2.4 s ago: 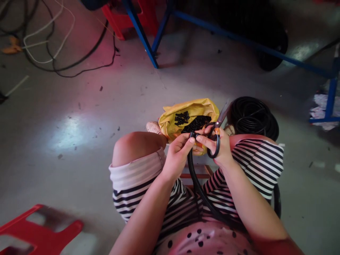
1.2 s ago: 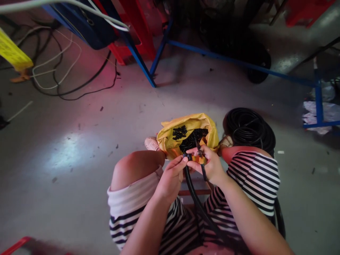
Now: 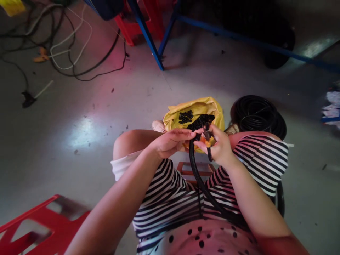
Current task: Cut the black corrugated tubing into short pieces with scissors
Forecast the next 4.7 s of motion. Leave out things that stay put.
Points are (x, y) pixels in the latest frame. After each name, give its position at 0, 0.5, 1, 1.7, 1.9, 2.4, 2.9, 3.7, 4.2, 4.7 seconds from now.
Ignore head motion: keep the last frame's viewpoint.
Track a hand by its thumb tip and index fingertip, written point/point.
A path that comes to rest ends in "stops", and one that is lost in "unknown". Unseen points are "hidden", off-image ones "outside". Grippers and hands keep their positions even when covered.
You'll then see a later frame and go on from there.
black-handled scissors with orange pivot: (208, 140) (204, 143) (208, 142) (215, 140) stops
long black corrugated tubing: (202, 186) (203, 186) (208, 187) (210, 186) (211, 185) stops
left hand: (196, 135)/(197, 136) (198, 135)/(198, 136) (199, 133)/(200, 131) (205, 132)/(205, 131) (206, 131)/(206, 130) (209, 130)/(211, 130) (208, 130)/(210, 131) (211, 132)/(211, 134) stops

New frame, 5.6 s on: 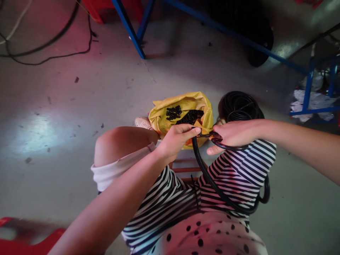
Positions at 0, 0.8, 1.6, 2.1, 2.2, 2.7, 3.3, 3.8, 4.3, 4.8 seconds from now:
black-handled scissors with orange pivot: (211, 137) (210, 138) (210, 141) (199, 143) stops
long black corrugated tubing: (210, 181) (209, 181) (209, 182) (198, 182) (196, 183) (192, 179) (195, 180) (192, 180) (192, 181) (191, 184)
left hand: (205, 128)/(205, 131) (202, 125)/(201, 131) (186, 132)/(193, 140) unknown
right hand: (210, 152)/(217, 145) (207, 152)/(219, 144) (206, 154)/(214, 148) (188, 150)/(200, 148) (187, 152)/(198, 149) (192, 151)/(197, 149) (189, 146)/(192, 148) (187, 147)/(197, 152) (187, 144)/(194, 147) (188, 145)/(198, 150)

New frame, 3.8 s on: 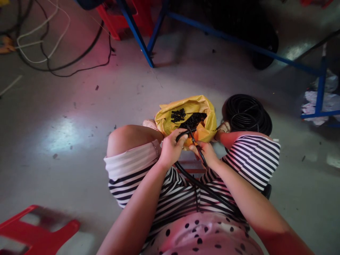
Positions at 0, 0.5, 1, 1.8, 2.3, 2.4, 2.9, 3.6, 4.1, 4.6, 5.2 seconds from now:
left hand: (186, 135)/(188, 131) (188, 137)/(190, 133) (188, 135)/(188, 134) (190, 136)/(188, 142) (191, 132)/(187, 139) (191, 132)/(186, 140) (187, 132)/(185, 136) (187, 132)/(188, 133) (188, 134)/(189, 134) (191, 138)/(191, 139) (188, 135)/(188, 139)
right hand: (187, 147)/(197, 153) (188, 144)/(195, 148) (188, 145)/(199, 150) (189, 146)/(199, 149) (189, 142)/(199, 147) (189, 141)/(199, 147) (190, 145)/(198, 148) (189, 147)/(195, 149) (189, 149)/(197, 149) (189, 150)/(193, 146) (190, 149)/(200, 152)

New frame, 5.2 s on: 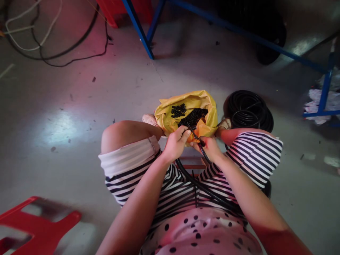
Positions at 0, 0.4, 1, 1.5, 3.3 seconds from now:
black-handled scissors with orange pivot: (198, 141) (199, 141) (198, 141) (197, 142) (209, 129)
long black corrugated tubing: (192, 179) (192, 180) (190, 182) (191, 180) (200, 178)
left hand: (189, 131)/(189, 135) (192, 135)/(192, 137) (191, 132)/(187, 138) (191, 131)/(187, 137) (197, 134)/(196, 136)
right hand: (190, 145)/(201, 149) (189, 145)/(194, 142) (189, 146)/(200, 148) (189, 145)/(199, 148) (199, 128)/(203, 130)

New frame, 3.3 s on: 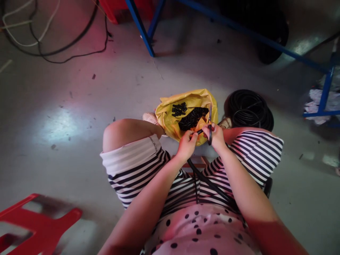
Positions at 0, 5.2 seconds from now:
black-handled scissors with orange pivot: (210, 127) (298, 204)
long black corrugated tubing: (201, 176) (156, 176)
right hand: (200, 127)/(204, 129) (286, 210)/(287, 205)

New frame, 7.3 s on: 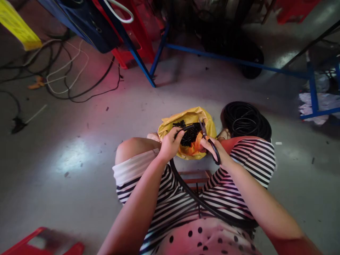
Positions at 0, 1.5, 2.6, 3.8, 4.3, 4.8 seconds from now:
black-handled scissors with orange pivot: (207, 140) (200, 149) (200, 148) (197, 150) (198, 143) (196, 152)
long black corrugated tubing: (186, 188) (189, 191) (188, 195) (186, 198) (186, 195) (186, 191)
left hand: (182, 132)/(183, 132) (191, 137)/(192, 135) (192, 143)/(195, 141) (188, 143)/(190, 141) unknown
right hand: (200, 141)/(201, 147) (191, 152)/(197, 153) (190, 151)/(194, 148) (187, 150)/(197, 154) (187, 148)/(195, 148) (187, 157)/(192, 154)

